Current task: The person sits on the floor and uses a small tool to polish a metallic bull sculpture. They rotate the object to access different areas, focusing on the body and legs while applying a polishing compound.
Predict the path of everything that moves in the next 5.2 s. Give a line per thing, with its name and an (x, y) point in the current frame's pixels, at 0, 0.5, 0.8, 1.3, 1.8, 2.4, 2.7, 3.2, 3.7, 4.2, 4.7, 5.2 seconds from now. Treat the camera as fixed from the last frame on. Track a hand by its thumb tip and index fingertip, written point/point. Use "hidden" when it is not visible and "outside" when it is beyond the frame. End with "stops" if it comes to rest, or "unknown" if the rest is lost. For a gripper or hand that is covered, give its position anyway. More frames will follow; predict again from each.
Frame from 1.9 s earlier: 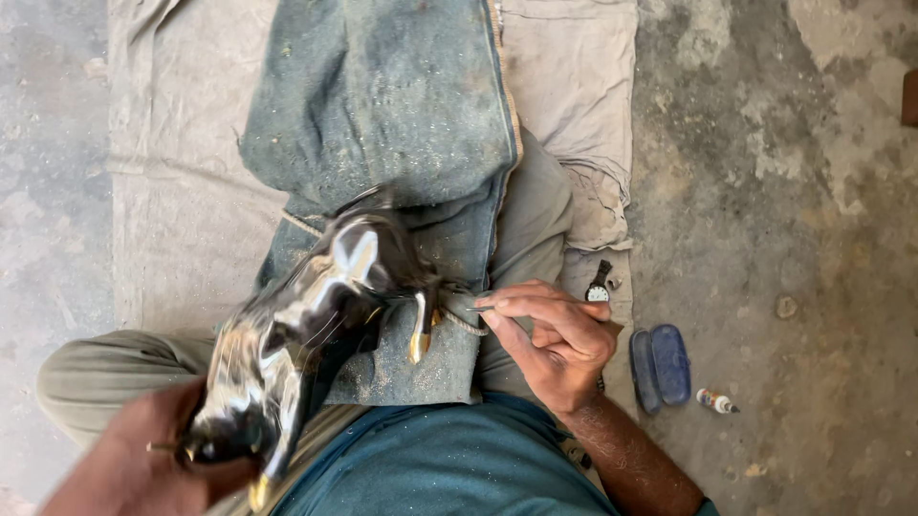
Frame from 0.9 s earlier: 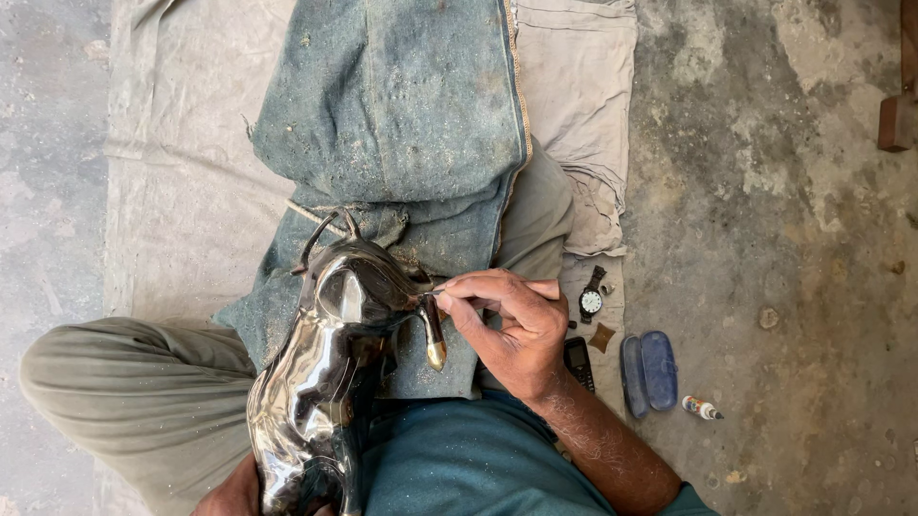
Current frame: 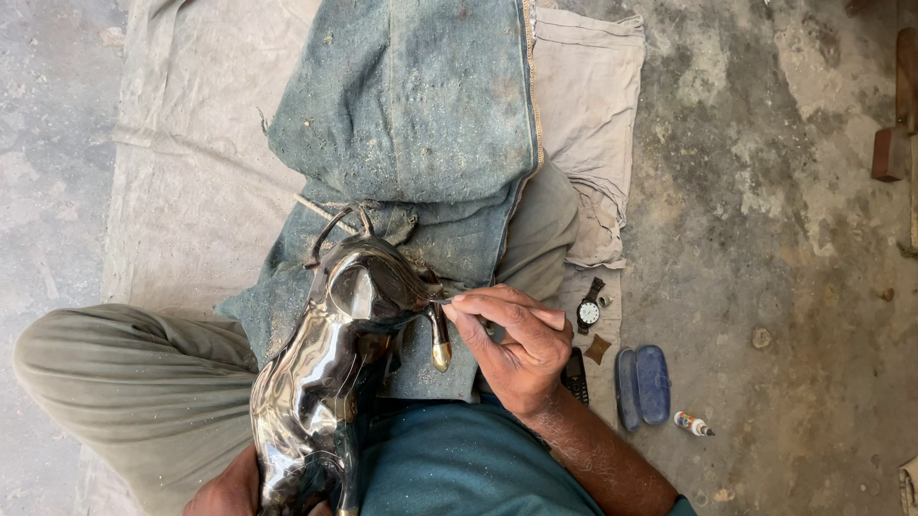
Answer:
shiny metal bull sculpture: (336, 358) (337, 355) (345, 285) (436, 208) (429, 216) (431, 208) (427, 209) (427, 207) (432, 208) (441, 205) stops
small thin metal tool: (450, 300) (452, 308) (491, 290) (530, 236) (535, 235) (487, 253) (485, 253) (483, 254) (494, 264) (508, 275) (508, 267) (513, 290)
left hand: (322, 447)/(311, 397) (318, 457)/(310, 402) (243, 392)/(263, 322) (344, 159)/(383, 134) (394, 146)/(387, 85) (415, 133)/(393, 90) (409, 134)/(389, 91) (408, 135)/(390, 91) (410, 135)/(389, 93) (414, 134)/(398, 86) (425, 133)/(408, 80) (420, 131)/(404, 81)
right hand: (453, 310)/(462, 296) (459, 316)/(468, 307) (495, 298)/(511, 292) (533, 245)/(545, 234) (539, 240)/(548, 228) (489, 261)/(500, 250) (489, 264)/(499, 251) (491, 264)/(497, 251) (501, 266)/(509, 256) (516, 281)/(523, 271) (518, 271)/(522, 261) (523, 292)/(530, 283)

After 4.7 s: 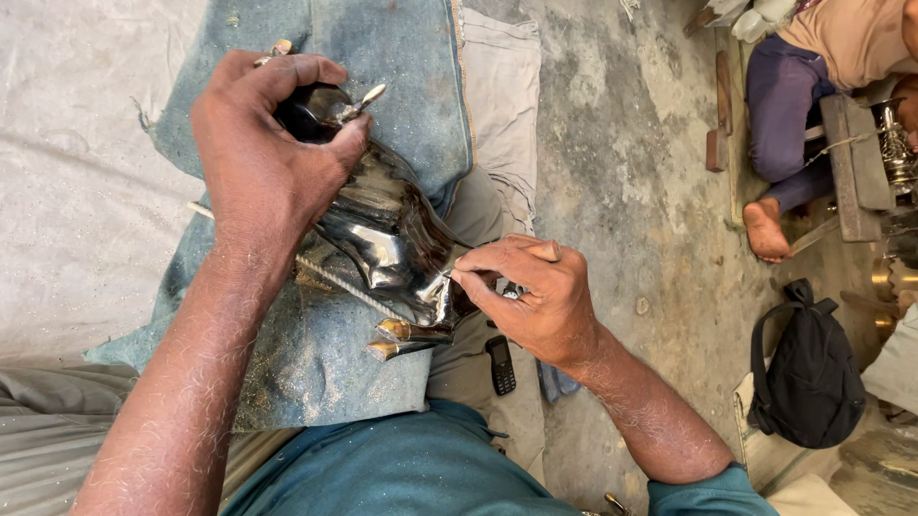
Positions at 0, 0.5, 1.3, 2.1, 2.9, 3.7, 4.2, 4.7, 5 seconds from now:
shiny metal bull sculpture: (384, 215) (380, 214) (363, 216) (370, 216) (375, 216) (348, 238) (283, 297) stops
small thin metal tool: (453, 272) (461, 295) (428, 252) (452, 265) (457, 274) (444, 279) (436, 283) (427, 296) (427, 297)
left hand: (352, 133)/(332, 76) (347, 131)/(327, 76) (324, 138)/(309, 86) (329, 139)/(313, 88) (337, 138)/(318, 81) (307, 179)/(153, 73) (168, 331)/(50, 340) (175, 318)/(49, 325) (178, 322)/(54, 333)
right hand: (463, 275)/(468, 265) (469, 295)/(478, 287) (438, 256)/(447, 245) (457, 267)/(467, 258) (460, 275)/(470, 263) (507, 200)/(502, 198) (443, 282)/(458, 275) (435, 305)/(443, 296) (433, 304)/(442, 295)

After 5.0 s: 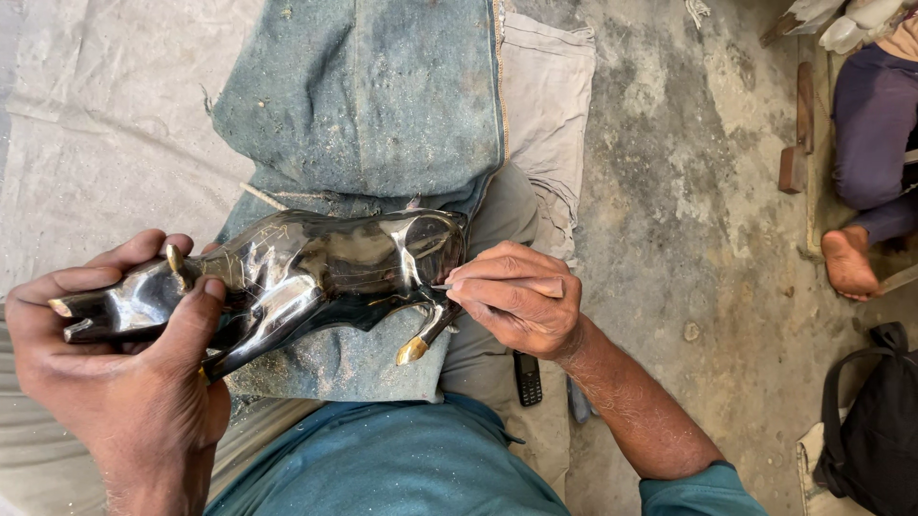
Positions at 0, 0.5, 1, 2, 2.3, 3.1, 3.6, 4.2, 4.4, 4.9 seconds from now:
shiny metal bull sculpture: (310, 269) (312, 273) (304, 290) (308, 290) (303, 286) (307, 278) (306, 278) (304, 279) stops
small thin metal tool: (446, 287) (458, 303) (458, 304) (460, 319) (463, 309) (437, 280) (452, 291) (452, 294) (451, 297) (462, 314)
left hand: (214, 284)/(109, 279) (209, 295)/(108, 292) (207, 327)/(102, 338) (209, 331)/(113, 335) (205, 319)/(104, 322) (212, 303)/(110, 297) (210, 302)/(111, 297) (201, 302)/(107, 296) (199, 307)/(108, 295) (194, 308)/(107, 294)
right hand: (453, 296)/(460, 285) (462, 303)/(472, 297) (461, 315)/(472, 304) (466, 325)/(476, 316) (462, 311)/(473, 307) (449, 292)/(448, 281) (458, 291)/(463, 285) (455, 304)/(466, 295) (454, 306)/(466, 296) (465, 318)/(477, 312)

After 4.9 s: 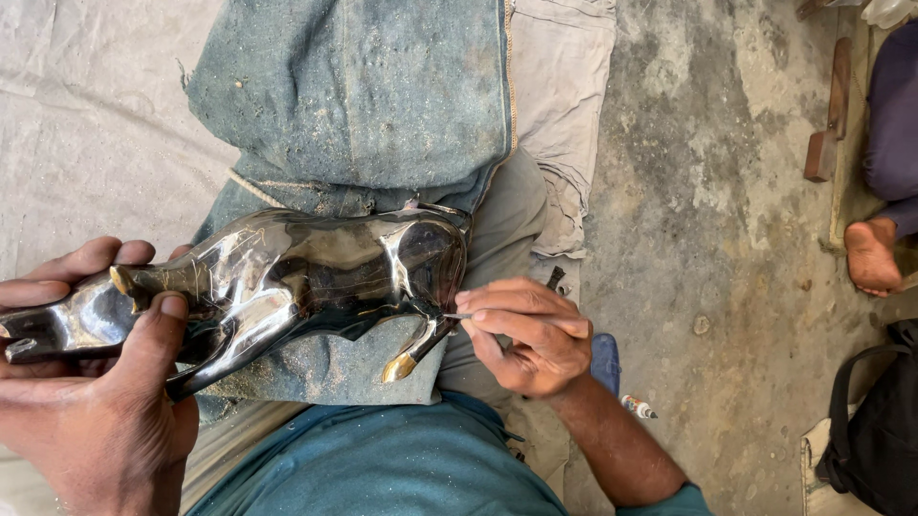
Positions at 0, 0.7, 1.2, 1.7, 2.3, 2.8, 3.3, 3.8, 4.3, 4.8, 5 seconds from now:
shiny metal bull sculpture: (287, 277) (287, 275) (299, 298) (305, 165) (316, 220) (358, 297) (356, 300) (298, 307) (316, 371) (313, 371) (332, 353)
small thin metal tool: (460, 315) (457, 323) (453, 204) outside outside (352, 52) (379, 75) (395, 88) (397, 324) (338, 377) (360, 340)
left hand: (173, 307)/(74, 295) (171, 302)/(71, 294) (173, 343)/(55, 349) (210, 273)/(142, 231) (255, 340)/(191, 314) (322, 438)/(311, 423) (361, 274)/(319, 183) (329, 274)/(294, 161) (338, 386)/(240, 259) (367, 394)/(262, 268) (397, 423)/(286, 247)
right hand: (464, 319)/(477, 316) (468, 328)/(480, 321) (491, 193)/(489, 177) outside outside (340, 60)/(333, 53) (390, 78)/(384, 63) (407, 96)/(397, 75) (393, 335)/(418, 290) (359, 378)/(380, 365) (377, 346)/(396, 330)

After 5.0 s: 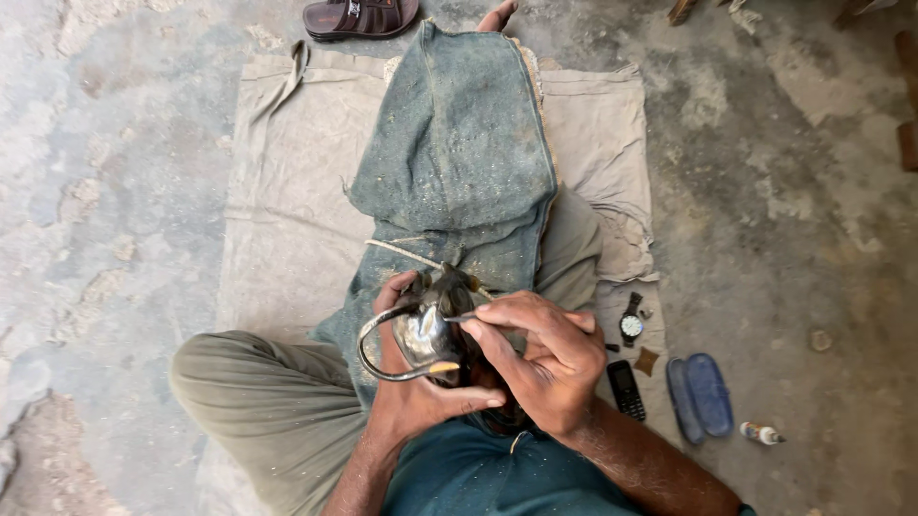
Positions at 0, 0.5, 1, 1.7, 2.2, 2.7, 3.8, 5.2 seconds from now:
shiny metal bull sculpture: (445, 347) (470, 345) (478, 340) (480, 339) (477, 338) (474, 337) (459, 344) (460, 347)
small thin metal tool: (463, 318) (475, 291) (481, 284) (479, 299) (485, 320) (493, 333) (467, 295) (475, 316)
left hand: (498, 399)/(408, 276) (486, 411)/(420, 263) (491, 409)/(426, 263) (492, 409)/(426, 262) (491, 412)/(425, 261) (490, 409)/(425, 259) (474, 407)/(417, 271) (476, 412)/(420, 272)
right hand: (475, 324)/(486, 306) (480, 296)/(488, 277) (482, 292)/(488, 272) (488, 304)/(494, 287) (495, 320)/(508, 312) (498, 336)/(508, 328) (485, 300)/(488, 282) (486, 316)/(499, 306)

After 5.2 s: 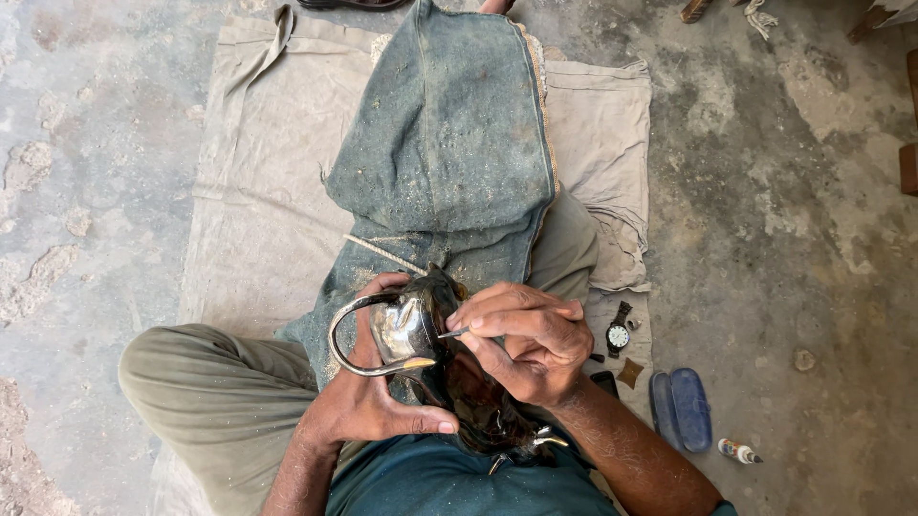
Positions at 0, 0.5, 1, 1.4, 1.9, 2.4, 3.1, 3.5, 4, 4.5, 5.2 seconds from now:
shiny metal bull sculpture: (439, 358) (440, 357) (442, 352) (450, 353) (448, 356) (451, 324) (441, 310) (433, 317) (430, 317) stops
small thin metal tool: (456, 333) (463, 345) (466, 354) (549, 400) (577, 385) (538, 242) (460, 329) (428, 338) (426, 334) (436, 344) (431, 320)
left hand: (451, 430)/(400, 274) (456, 429)/(401, 268) (458, 427)/(403, 266) (453, 415)/(404, 265) (437, 387)/(359, 281) (410, 378)/(343, 330) (410, 367)/(367, 316) (406, 374)/(361, 327) (397, 377)/(357, 332) (386, 374)/(355, 335) (389, 372)/(351, 334)
right hand: (468, 333)/(483, 324) (473, 344)/(488, 338) (477, 356)/(490, 351) (558, 395)/(555, 385) (591, 366)/(592, 353) (550, 239)/(540, 227) (475, 335)/(481, 325) (439, 348)/(450, 327) (438, 345)/(445, 322) (448, 354)/(457, 337) (439, 336)/(443, 313)

